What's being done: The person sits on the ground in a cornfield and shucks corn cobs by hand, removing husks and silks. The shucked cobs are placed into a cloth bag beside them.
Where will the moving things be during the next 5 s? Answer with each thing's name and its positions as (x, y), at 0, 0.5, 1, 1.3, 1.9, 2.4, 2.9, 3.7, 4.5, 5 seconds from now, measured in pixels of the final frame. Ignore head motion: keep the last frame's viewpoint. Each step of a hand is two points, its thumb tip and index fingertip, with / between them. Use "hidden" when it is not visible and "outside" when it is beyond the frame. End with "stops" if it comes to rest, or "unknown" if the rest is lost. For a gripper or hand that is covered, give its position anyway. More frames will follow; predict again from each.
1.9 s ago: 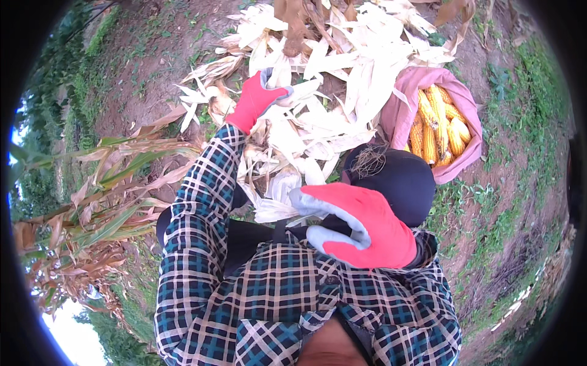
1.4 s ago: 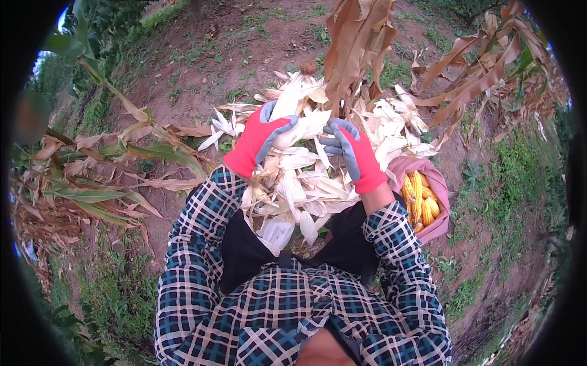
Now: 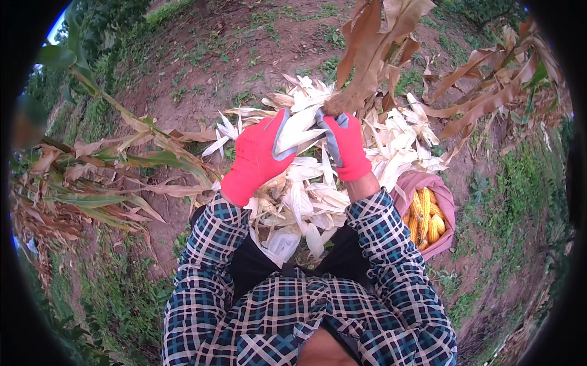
small yellow corn cob: (298, 126) (301, 122) (275, 132) (245, 116) (252, 112) (278, 128) (278, 127) (287, 118) (358, 112) (322, 131)
left hand: (293, 152)/(286, 109) (310, 144)/(289, 113) (250, 99)/(255, 100) (213, 98)/(222, 98) (227, 90)/(229, 90) (254, 101)/(261, 110) (236, 101)/(250, 129) (275, 105)/(280, 115) (268, 114)/(277, 116) (329, 161)/(314, 125)
right hand: (320, 114)/(315, 115) (326, 109)/(326, 111) (308, 116)/(301, 122) (304, 121)/(299, 124) (317, 110)/(321, 94) (281, 152)/(290, 121) (283, 151)/(282, 125) (299, 115)/(306, 97) (394, 98)/(364, 93) (331, 101)/(319, 106)

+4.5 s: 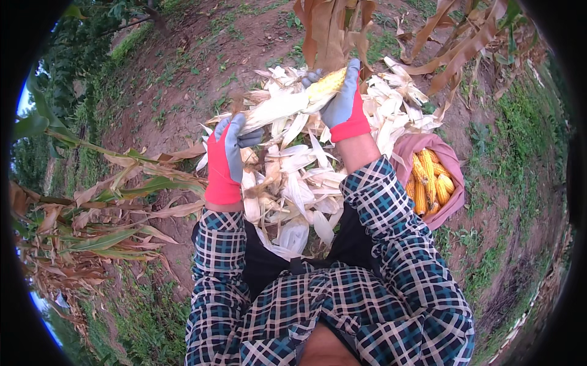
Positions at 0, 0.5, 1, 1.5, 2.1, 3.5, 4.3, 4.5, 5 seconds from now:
small yellow corn cob: (323, 89) (290, 118) (261, 98) (272, 106) (291, 117) (246, 100) (273, 155) (285, 128) (307, 109)
left hand: (231, 118)/(242, 116) (305, 147)/(282, 114) (274, 134)/(270, 124) (275, 144)/(275, 131) (284, 152)/(279, 147) (253, 137)/(251, 123) (302, 166)/(296, 153) (294, 165)/(286, 151) (266, 142)/(241, 116)
right hand: (358, 64)/(326, 68) (289, 86)/(282, 94) (315, 68)/(276, 80) (277, 102)/(277, 100) (314, 81)/(286, 83) (327, 69)/(314, 59) (261, 153)/(257, 127) (266, 141)/(268, 115) (322, 76)/(297, 77)

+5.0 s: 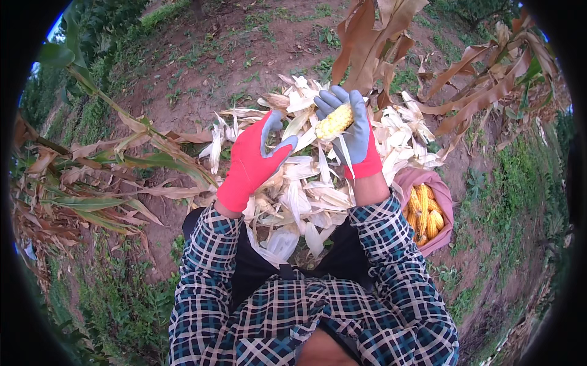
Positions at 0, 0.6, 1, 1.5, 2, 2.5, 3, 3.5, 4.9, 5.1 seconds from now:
small yellow corn cob: (335, 122) (324, 146) (402, 235) hidden hidden hidden hidden hidden hidden hidden
large corn ear in pale husk: hidden hidden hidden hidden hidden hidden (251, 200) (245, 207) (285, 119) (294, 111)
left hand: (290, 144)/(271, 113) (294, 154)/(290, 121) (263, 148)/(263, 124) (271, 153)/(266, 137) (289, 211)/(283, 193) (288, 228)/(285, 224) (270, 217)/(264, 215) (270, 216)/(271, 225) (295, 160)/(294, 172) (271, 133)/(280, 139)
right hand: (357, 95)/(331, 90) (352, 134)/(330, 127) (418, 232)/(409, 226) (454, 199)/(445, 187) (374, 108)/(352, 109) (333, 108)/(341, 105) (339, 115)/(348, 111) (352, 102)/(348, 128) (284, 134)/(283, 133) (290, 133)/(301, 113)

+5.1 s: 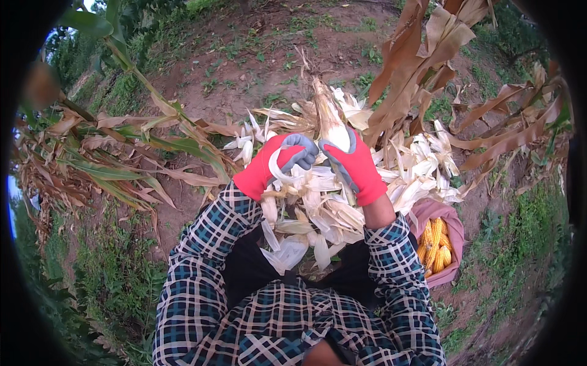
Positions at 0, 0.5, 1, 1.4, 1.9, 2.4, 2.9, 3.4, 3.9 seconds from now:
large corn ear in pale husk: (332, 126) (317, 151) (311, 145) (322, 144) (326, 151) (291, 160) (371, 150) (383, 157) (355, 132)
left hand: (308, 143)/(314, 150) (300, 130)/(296, 146) (288, 121)/(293, 137) (305, 135)/(308, 147) (316, 160)/(315, 148) (277, 140)/(281, 142) (271, 127)/(268, 133) (336, 170)/(334, 129) (344, 174)/(342, 174)
right hand: (325, 146)/(338, 128) (316, 178)/(333, 134) (305, 174)/(328, 133) (320, 151)/(330, 131) (319, 140)/(306, 130) (298, 163)/(308, 136) (405, 121)/(382, 115) (413, 116)/(394, 115) (426, 123)/(398, 108)

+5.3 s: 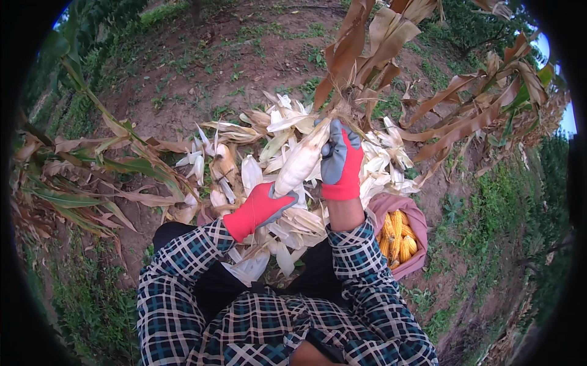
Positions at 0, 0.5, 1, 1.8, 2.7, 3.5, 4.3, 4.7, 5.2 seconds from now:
large corn ear in pale husk: (301, 160) (290, 138) (291, 145) (262, 116) (267, 118) (292, 157) (294, 146) (299, 163) (299, 145)
left hand: (297, 196)/(294, 200) (277, 171)/(271, 164) (257, 166)/(254, 140) (268, 159)/(267, 156) (259, 159)/(254, 144) (257, 183)/(263, 160) (248, 175)/(253, 145) (286, 211)/(296, 208) (255, 163)/(260, 137)
right hand: (336, 126)/(331, 124) (320, 124)/(323, 121) (336, 123)/(325, 136) (301, 149)/(297, 153) (373, 123)/(352, 118) (328, 139)/(322, 135) (338, 129)/(329, 116) (331, 138)/(322, 133) (327, 136)/(332, 140)

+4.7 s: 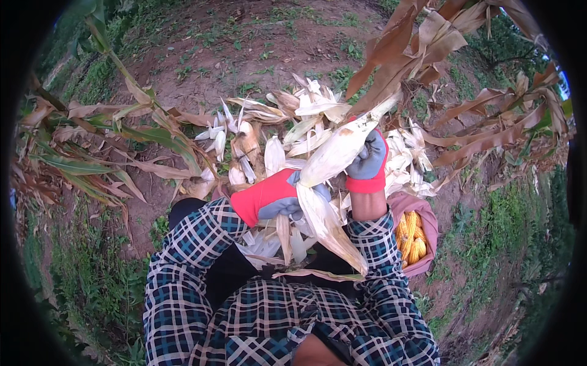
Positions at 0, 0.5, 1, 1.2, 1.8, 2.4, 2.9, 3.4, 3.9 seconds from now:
large corn ear in pale husk: (336, 152) (335, 133) (309, 149) (302, 148) (295, 148) (258, 136) (224, 116) (262, 126) (296, 133)
left hand: (318, 200)/(325, 197) (293, 146)/(298, 120) (311, 152)/(309, 134) (307, 141)/(300, 128) (304, 132)/(297, 126) (244, 85)/(255, 98) (207, 64)/(222, 82) (253, 70)/(271, 88) (272, 109)/(281, 105)
right hand: (370, 131)/(362, 125) (365, 128)/(369, 133) (329, 145)/(331, 148) (324, 141)/(327, 144) (318, 135)/(317, 139) (261, 173)/(265, 177) (279, 208)/(284, 189) (282, 167)/(293, 135) (296, 165)/(312, 134)

